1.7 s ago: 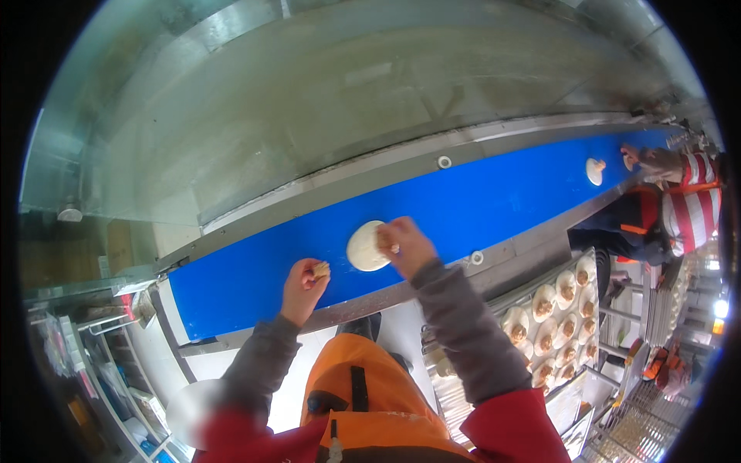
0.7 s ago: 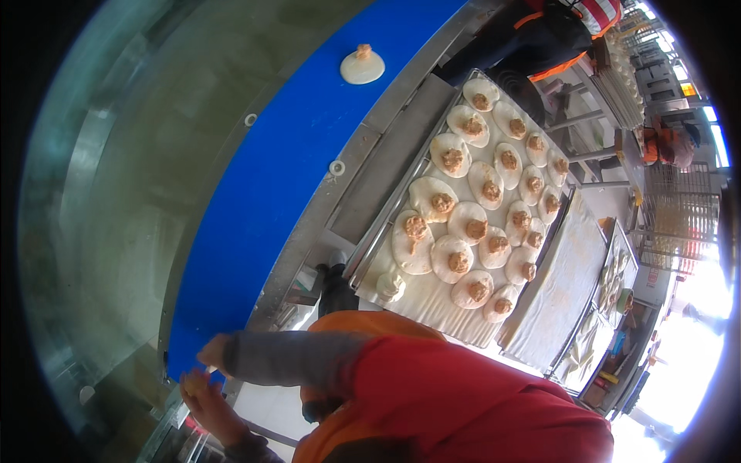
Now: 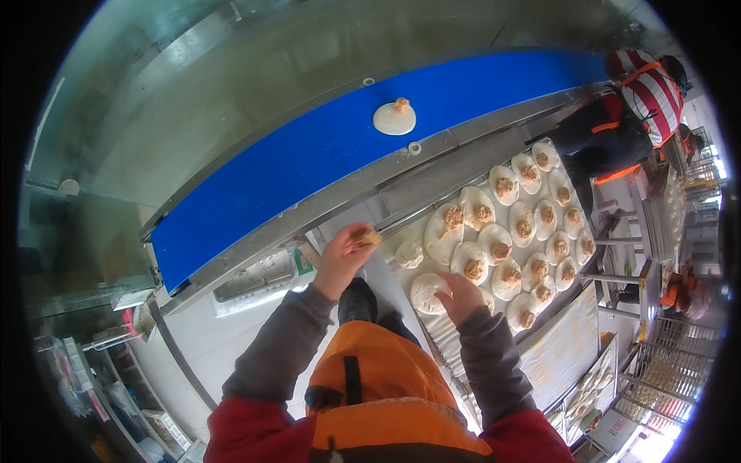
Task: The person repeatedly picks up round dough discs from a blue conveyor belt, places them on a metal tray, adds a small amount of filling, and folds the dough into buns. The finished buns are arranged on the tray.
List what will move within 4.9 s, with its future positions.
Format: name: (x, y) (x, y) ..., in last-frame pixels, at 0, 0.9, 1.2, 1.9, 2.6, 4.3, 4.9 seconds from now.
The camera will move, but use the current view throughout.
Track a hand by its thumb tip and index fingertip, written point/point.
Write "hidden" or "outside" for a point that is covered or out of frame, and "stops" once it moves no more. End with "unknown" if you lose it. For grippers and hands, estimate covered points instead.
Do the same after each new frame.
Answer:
round dough disc with filling: (395, 118) (295, 167) (260, 191) (196, 246) (167, 360) (272, 383) (424, 381)
small lump of filling: (368, 240) hidden hidden hidden hidden hidden (411, 403)
left hand: (371, 247)/(369, 224) (297, 156)/(292, 153) (247, 180)/(246, 175) (198, 248)/(195, 238) (170, 360)/(172, 353) (272, 377)/(280, 378) (408, 380)/(425, 358)
right hand: (438, 292)/(440, 271) (449, 332)/(451, 313) (357, 362)/(348, 348) (196, 242)/(208, 236) (187, 357)/(185, 355) (337, 338)/(337, 338) (406, 403)/(409, 396)

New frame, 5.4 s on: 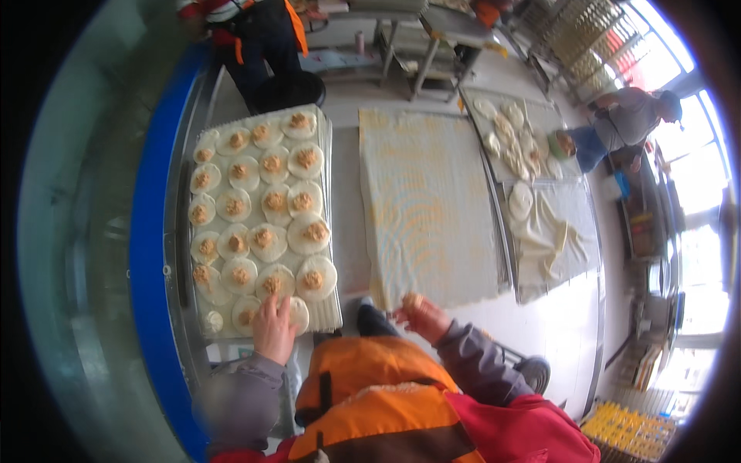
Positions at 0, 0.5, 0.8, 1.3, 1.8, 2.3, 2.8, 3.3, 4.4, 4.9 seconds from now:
small lump of filling: (411, 302) (356, 317) (359, 311) (518, 214) hidden hidden hidden hidden hidden hidden
dough wrapper / bun: (519, 206) (519, 206) (519, 206) (519, 206) (518, 204) (519, 214) (444, 265) (334, 327) (286, 333) (298, 346)
left hand: (298, 327)/(293, 301) (353, 321)/(357, 306) (350, 294)/(356, 289) (491, 230)/(492, 227) (516, 215)/(507, 203) (513, 223)/(507, 205) (449, 256)/(451, 258) (341, 324)/(339, 315) (284, 331)/(291, 326) (304, 332)/(313, 324)
right hand: (414, 305)/(401, 301) (364, 307)/(348, 317) (368, 306)/(357, 315) (514, 219)/(517, 212) (511, 215)/(518, 205) (519, 219)/(523, 212) (458, 275)/(451, 260) (359, 323)/(359, 318) (311, 322)/(310, 313) (315, 330)/(316, 325)

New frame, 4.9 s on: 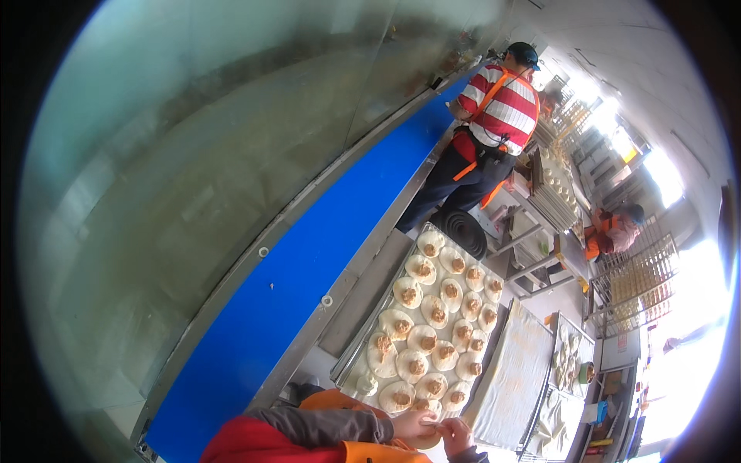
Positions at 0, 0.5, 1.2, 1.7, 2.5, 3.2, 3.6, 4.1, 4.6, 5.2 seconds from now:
dough wrapper / bun: (427, 434) (444, 427) (440, 423) (437, 425) (418, 409) (290, 389) (294, 387) (301, 384) (441, 411) (477, 413)
plain round dough disc: (426, 117) (426, 117) (426, 117) (426, 117) (426, 117) (426, 117) (356, 217) (411, 265) (552, 402) (551, 370)
left hand: (435, 426)/(437, 423) (443, 430)/(446, 426) (442, 419)/(446, 415) (442, 423)/(445, 420) (424, 402)/(430, 405) (280, 382)/(294, 384) (296, 393)/(293, 391) (316, 391)/(304, 376) (447, 416)/(434, 398) (474, 408)/(474, 408)
right hand: (441, 427)/(443, 424) (441, 426)/(440, 421) (445, 421)/(444, 418) (449, 421)/(440, 416) (424, 407)/(423, 399) (388, 204)/(399, 192) (364, 215)/(373, 208) (376, 270)/(374, 259) (555, 405)/(554, 401) (553, 368)/(551, 365)

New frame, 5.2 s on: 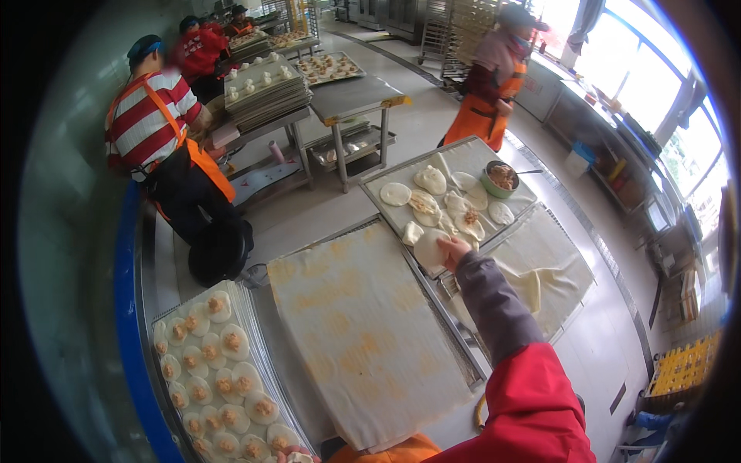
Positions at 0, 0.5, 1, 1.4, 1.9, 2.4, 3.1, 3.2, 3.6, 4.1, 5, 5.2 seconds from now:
dough wrapper / bun: (299, 458) (330, 427) (318, 443) (295, 458) outside outside outside outside outside outside outside (322, 459)
left hand: (283, 459)/(294, 452) (296, 418)/(316, 411) (286, 437)/(306, 434) (255, 460)/(284, 458) outside/(266, 462) outside/(278, 456) outside outside outside outside outside outside
right hand: (437, 239)/(433, 235) (363, 324)/(352, 320) (306, 444)/(294, 440) outside/(272, 462) outside outside outside outside outside outside outside outside/(301, 457)

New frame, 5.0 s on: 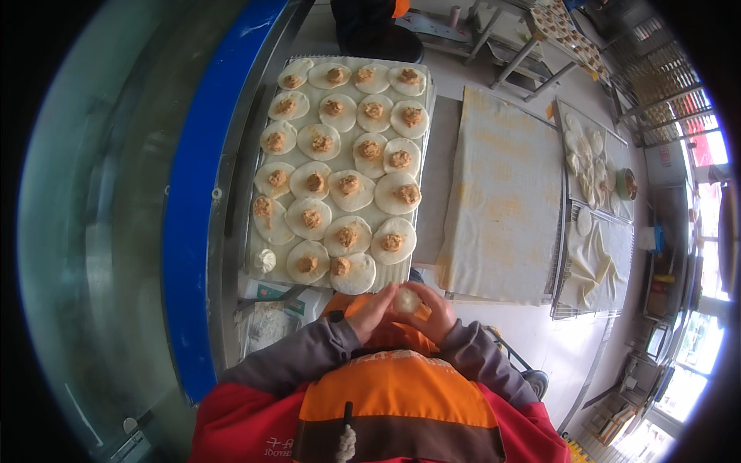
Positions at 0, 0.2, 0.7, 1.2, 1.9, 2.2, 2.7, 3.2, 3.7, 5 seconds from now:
round dough disc with filling: (307, 263) (307, 263) (307, 263) (318, 262) (492, 282) stops
dough wrapper / bun: (405, 301) (390, 287) hidden hidden (539, 298) stops
metal tray of filled dough discs: (339, 168) (339, 168) (339, 168) (339, 168) (345, 167) (349, 171) (364, 177) (492, 195) (504, 192) (505, 199)
translucent white liner sheet: hidden hidden hidden hidden hidden hidden hidden (515, 194) (515, 194) (462, 191)
left hand: (390, 286)/(408, 297) (358, 302)/(367, 303) (314, 263)/(304, 249) (323, 273)/(311, 256) (248, 244)/(245, 237) (249, 232)/(252, 231) (265, 234)/(267, 239) (399, 239)/(394, 245) (437, 246)/(430, 253) (318, 134)/(308, 122)
right hand: (404, 316)/(407, 283) (389, 300)/(390, 271) (365, 283)/(357, 267) (379, 274)/(372, 260) (416, 271)/(415, 274) (415, 270)/(415, 267) (440, 274)/(431, 272) (538, 287)/(530, 287) (545, 276)/(538, 277) (537, 301)/(534, 300)

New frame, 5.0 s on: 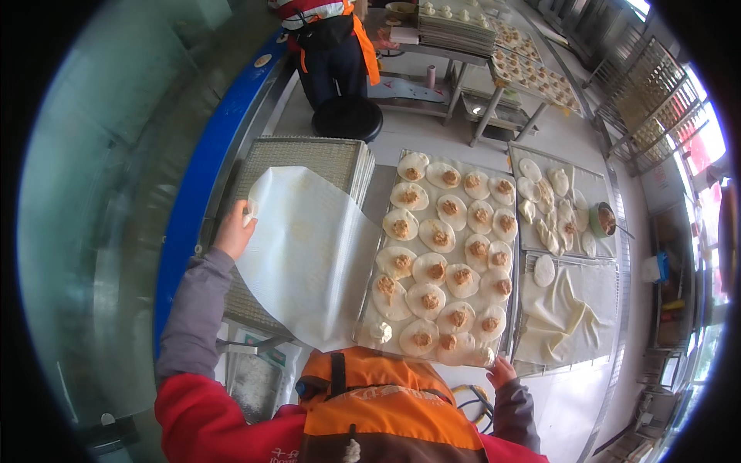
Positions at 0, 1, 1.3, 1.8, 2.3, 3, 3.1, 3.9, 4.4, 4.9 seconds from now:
translucent white liner sheet: (307, 255) (266, 64) (263, 131) (286, 225) (287, 241) (274, 223) stops
round dough disc with filling: (263, 60) (263, 60) (263, 60) (263, 60) (263, 60) (190, 257) (190, 267) (130, 290) (135, 257) (295, 177)
round dough disc with filling: hidden (163, 104) (163, 104) (163, 104) (163, 104) (171, 204) (173, 212) (124, 247) (191, 193) (270, 159)
left hand: (251, 216)/(247, 208) (171, 43)/(172, 38) (194, 157)/(194, 156) (233, 285)/(233, 284) (227, 313)/(230, 311) (195, 272)/(189, 264) (192, 279)/(185, 272) (186, 343)/(181, 338) (172, 299)/(176, 292) (260, 163)/(267, 158)
right hand: (496, 362)/(493, 360) (339, 7)/outside (341, 152)/(336, 149) (333, 311)/(330, 309) (335, 345)/(328, 340) (217, 207)/(208, 199) (217, 212)/(210, 206) (199, 286)/(199, 277) (255, 206)/(259, 203) (313, 171)/(325, 166)

